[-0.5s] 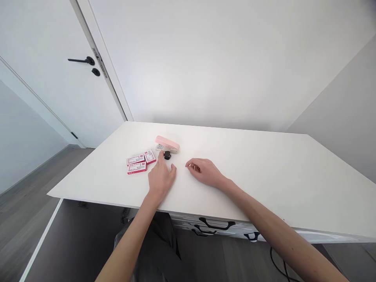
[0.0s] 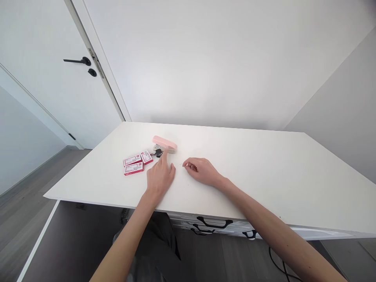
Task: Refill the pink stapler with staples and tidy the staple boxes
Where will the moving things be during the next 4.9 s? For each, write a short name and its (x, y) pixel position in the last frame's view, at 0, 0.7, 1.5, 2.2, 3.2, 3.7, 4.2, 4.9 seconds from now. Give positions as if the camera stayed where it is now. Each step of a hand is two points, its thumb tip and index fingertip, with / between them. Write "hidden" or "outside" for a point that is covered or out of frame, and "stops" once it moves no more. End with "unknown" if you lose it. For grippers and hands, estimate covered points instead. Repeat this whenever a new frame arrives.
pink stapler: (164, 144) (165, 145) (189, 157) (188, 160) (188, 162) (187, 161) (184, 160) (187, 158)
black binder clip: (159, 153) (151, 154) stops
left hand: (170, 164)/(166, 150) (173, 160)/(167, 152) (176, 162)/(177, 157) (183, 163)/(180, 165) (190, 170)/(186, 165) (185, 168)/(182, 162) (175, 162)/(174, 155) (136, 182)/(135, 173)
right hand: (188, 167)/(184, 169) (188, 167)/(184, 169) (188, 160)/(188, 155) (189, 163)/(186, 156) (191, 160)/(187, 152) (199, 154)/(199, 153) (203, 156)/(204, 148) (201, 158)/(203, 151)

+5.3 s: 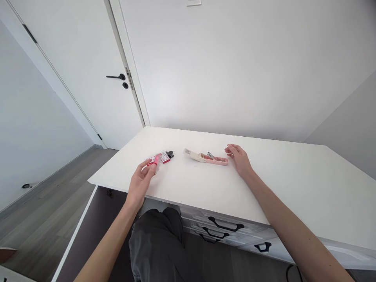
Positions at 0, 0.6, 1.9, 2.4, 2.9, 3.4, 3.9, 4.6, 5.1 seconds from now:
red and white staple box: (153, 164) (184, 173) (192, 172) (192, 167) (195, 164) (194, 168) (193, 172) (171, 168) (155, 167)
left hand: (155, 165)/(154, 161) (184, 178)/(179, 167) (189, 177)/(186, 167) (182, 174)/(184, 167) (186, 173)/(185, 166) (189, 174)/(185, 172) (191, 177)/(184, 177) (167, 167)/(165, 164) (155, 171)/(149, 167)
right hand: (229, 145)/(227, 147) (215, 154)/(215, 161) (199, 169)/(199, 163) (202, 165)/(203, 165) (203, 162)/(206, 160) (202, 166)/(202, 161) (201, 171)/(199, 166) (198, 174)/(196, 170) (195, 183)/(189, 177)

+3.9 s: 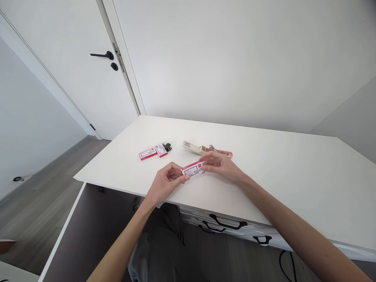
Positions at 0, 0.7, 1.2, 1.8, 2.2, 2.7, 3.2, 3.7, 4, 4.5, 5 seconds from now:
red and white staple box: (193, 169) (168, 164) (149, 163) stops
silver strip of staples: (186, 176) (186, 176) (186, 176) (191, 173) (195, 171) (215, 145) (219, 145) (216, 146) (214, 146) (214, 145) hidden
left hand: (190, 176)/(183, 174) (162, 163)/(160, 159) (149, 167)/(143, 162) (169, 164)/(171, 158) (185, 156)/(187, 144) (184, 158)/(188, 148) (185, 159)/(189, 152) (185, 160)/(189, 153) stops
right hand: (203, 168)/(200, 162) (199, 171)/(196, 166) (195, 181)/(188, 174) (194, 176)/(189, 175) (195, 173)/(193, 172) (216, 146)/(213, 143) (224, 141)/(219, 141) (220, 144)/(216, 146) (221, 144)/(214, 147) (218, 146)/(212, 142) (218, 145)/(215, 144)

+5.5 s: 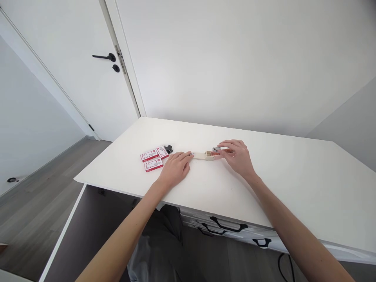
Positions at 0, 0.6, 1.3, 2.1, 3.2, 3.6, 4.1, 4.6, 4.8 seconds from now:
pink stapler: (209, 155) (209, 155) (212, 156) (214, 157) (210, 156) (218, 153) (231, 169) stops
red and white staple box: (153, 164) (153, 164) (153, 164) (153, 164) (153, 164) (153, 164) (154, 167) (195, 180) (210, 177)
left hand: (187, 163)/(195, 156) (188, 163)/(194, 156) (188, 164)/(195, 157) (190, 168)/(200, 158) (184, 163)/(190, 154) (172, 168)/(175, 156) (159, 182)/(156, 168) (194, 200)/(194, 181) (211, 203)/(214, 184)
right hand: (220, 149)/(218, 148) (218, 151)/(216, 150) (231, 142)/(234, 135) (214, 153)/(211, 143) (209, 158)/(207, 150) (217, 157)/(216, 145) (225, 178)/(233, 158) (235, 194)/(238, 168) (235, 194)/(234, 170)

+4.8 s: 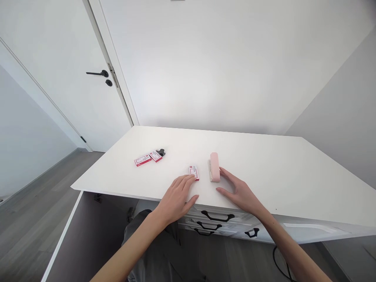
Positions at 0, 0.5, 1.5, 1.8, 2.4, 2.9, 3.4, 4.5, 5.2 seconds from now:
red and white staple box: (194, 172) (207, 170) (209, 174) stops
red and white staple box: (156, 156) (156, 156) (171, 167) (173, 170) (208, 168) (209, 169) (208, 168) (211, 171) (211, 171)
red and white staple box: (143, 160) (143, 160) (143, 160) (143, 160) (143, 160) (143, 160) (143, 160) (171, 172) (206, 166)
left hand: (198, 196)/(200, 179) (206, 197)/(209, 177) (172, 173)/(171, 161) (177, 175)/(175, 161) (212, 181)/(211, 155) (205, 181)/(200, 156) (205, 179)/(200, 156) (172, 181)/(170, 167) (206, 174)/(203, 151)
right hand: (219, 187)/(218, 167) (220, 186)/(218, 168) (225, 178)/(222, 168) (225, 177)/(223, 167) (224, 178)/(221, 168) stops

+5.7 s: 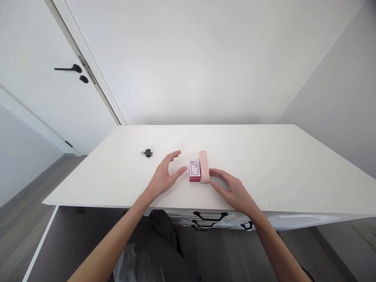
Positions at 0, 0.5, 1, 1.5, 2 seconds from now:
black binder clip: (148, 153) (149, 153) (185, 159) (195, 158) (194, 159)
left hand: (184, 167)/(180, 153) (156, 161)/(148, 150) (173, 167)/(180, 148) (183, 167)/(192, 148) (157, 162)/(159, 153)

